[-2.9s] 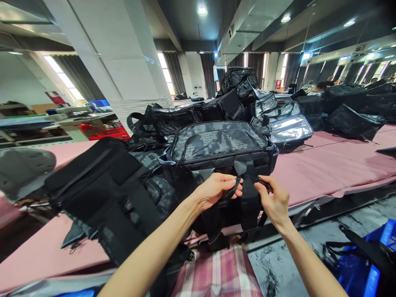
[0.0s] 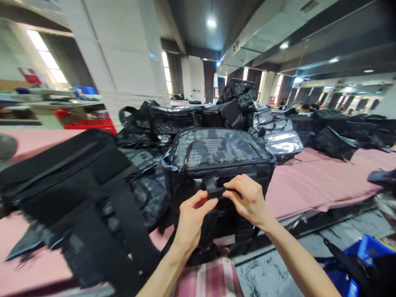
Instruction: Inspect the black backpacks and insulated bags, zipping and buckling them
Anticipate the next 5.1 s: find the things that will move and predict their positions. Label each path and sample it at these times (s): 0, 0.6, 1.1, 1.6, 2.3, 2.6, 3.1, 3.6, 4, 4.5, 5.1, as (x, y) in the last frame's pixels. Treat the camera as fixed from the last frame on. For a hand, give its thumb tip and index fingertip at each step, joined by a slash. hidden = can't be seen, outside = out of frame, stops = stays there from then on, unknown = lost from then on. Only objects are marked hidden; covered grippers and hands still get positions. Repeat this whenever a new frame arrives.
black and gray camouflage backpack: (220, 183) (219, 187) (217, 188) (236, 203) (234, 213) (242, 229) (242, 229) (251, 230) (253, 233) stops
small thread snips: (223, 191) (292, 183) (279, 173) (295, 174) (289, 178) (286, 220) outside outside outside outside outside
left hand: (219, 201)/(217, 194) (179, 206)/(168, 196) (184, 211)/(176, 202) (185, 183)/(184, 188) (193, 192)/(191, 189) outside outside outside outside outside outside
right hand: (225, 193)/(225, 190) (285, 181)/(285, 181) (274, 173)/(274, 169) (284, 168)/(283, 177) (281, 180)/(279, 182) outside outside outside outside outside outside

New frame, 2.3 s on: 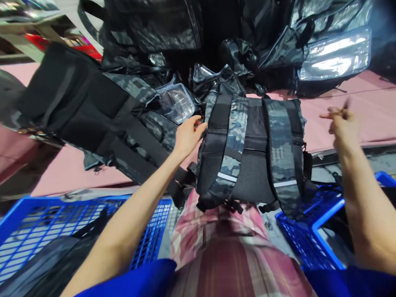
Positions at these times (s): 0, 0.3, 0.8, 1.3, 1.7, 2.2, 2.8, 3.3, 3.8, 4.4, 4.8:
black and gray camouflage backpack: (252, 148) (263, 163) (263, 163) (274, 165) (278, 168) (281, 168) (279, 169) (277, 170) (277, 168) (274, 167) (272, 163)
small thread snips: (345, 106) (319, 158) (283, 230) (296, 223) (302, 237) (319, 238) (311, 230) (331, 231) (332, 226) (307, 227) (298, 220)
left hand: (205, 124)/(201, 122) (230, 230)/(231, 222) (241, 225)/(239, 206) (260, 216)/(261, 209) (302, 240)/(294, 225) (298, 230)/(296, 220) (305, 238)/(298, 225) (297, 222)/(299, 209) (304, 216)/(296, 214) (296, 220)/(300, 221) (249, 215)/(244, 207)
right hand: (331, 109)/(321, 114) (302, 232)/(297, 232) (278, 230)/(276, 220) (286, 218)/(286, 228) (295, 233)/(290, 232) (313, 240)/(313, 232) (317, 239)/(314, 233) (312, 224)/(302, 230) (319, 223)/(324, 212) (300, 230)/(297, 218) (283, 222)/(289, 212)

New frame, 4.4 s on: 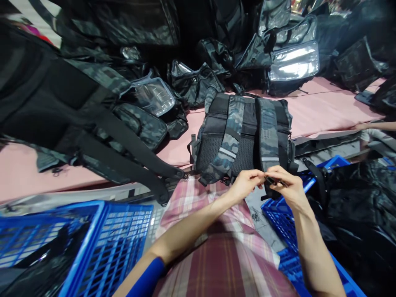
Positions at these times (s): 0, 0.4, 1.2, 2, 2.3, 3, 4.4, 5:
small thread snips: (272, 180) (267, 180) (251, 178) (237, 182) (237, 181) (239, 164) (244, 157) (247, 159)
left hand: (265, 179)/(269, 181) (230, 187)/(226, 182) (230, 166)/(225, 172) (204, 167)/(207, 173) (186, 181)/(189, 179) (225, 173)/(229, 167) (230, 158)/(229, 158) (233, 160)/(232, 161)
right hand: (267, 183)/(265, 175) (256, 184)/(261, 176) (245, 179)/(243, 173) (234, 182)/(229, 180) (231, 182)/(227, 182) (225, 163)/(228, 170) (245, 162)/(244, 157) (247, 163)/(246, 158)

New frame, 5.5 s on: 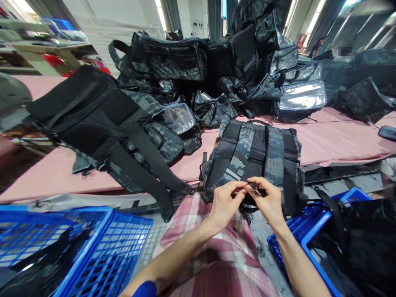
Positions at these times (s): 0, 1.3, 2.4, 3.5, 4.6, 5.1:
black and gray camouflage backpack: (255, 162) (254, 162) (247, 168) (252, 165) (253, 164) (257, 165)
small thread snips: (257, 189) (260, 183) (242, 208) (232, 193) hidden hidden
left hand: (244, 188)/(249, 185) (249, 198)/(253, 195) (216, 198)/(217, 201) (219, 192)/(216, 192) (217, 192)/(218, 194) (229, 199)/(226, 199)
right hand: (248, 187)/(247, 184) (264, 188)/(262, 185) (241, 209)/(239, 202) (231, 194)/(232, 189) (233, 195)/(231, 190) (290, 207)/(295, 203)

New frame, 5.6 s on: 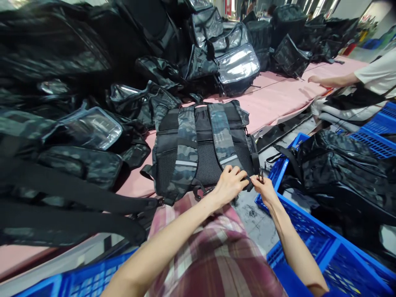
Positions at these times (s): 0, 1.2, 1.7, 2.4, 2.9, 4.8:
small thread snips: (260, 176) (253, 182) (233, 174) (257, 147) (256, 147) (245, 145)
left hand: (246, 183)/(247, 182) (239, 181)/(238, 189) (207, 164)/(200, 156) (202, 159)/(193, 154) (203, 158)/(193, 154) unknown
right hand: (251, 178)/(251, 181) (253, 182)/(251, 181) (232, 171)/(229, 166) (256, 148)/(256, 147) (258, 146)/(256, 148) (243, 148)/(241, 141)

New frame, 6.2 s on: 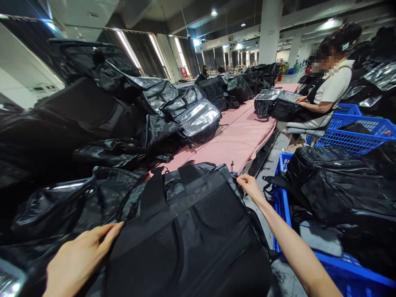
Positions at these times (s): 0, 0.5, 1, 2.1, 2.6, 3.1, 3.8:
small thread snips: hidden hidden (228, 180) (207, 191) (206, 190) (210, 190) (201, 195)
left hand: (118, 223)/(115, 226) (124, 218)/(121, 222) (123, 220)/(123, 221) (125, 217)/(128, 218) (123, 218)/(128, 218) (129, 215)/(134, 217) (139, 208)/(143, 213)
right hand: (238, 180)/(237, 182) (238, 179)/(238, 181) (229, 181)/(230, 181) (210, 188)/(210, 189) (209, 188)/(209, 188) (213, 188)/(212, 187) (203, 194)/(202, 194)

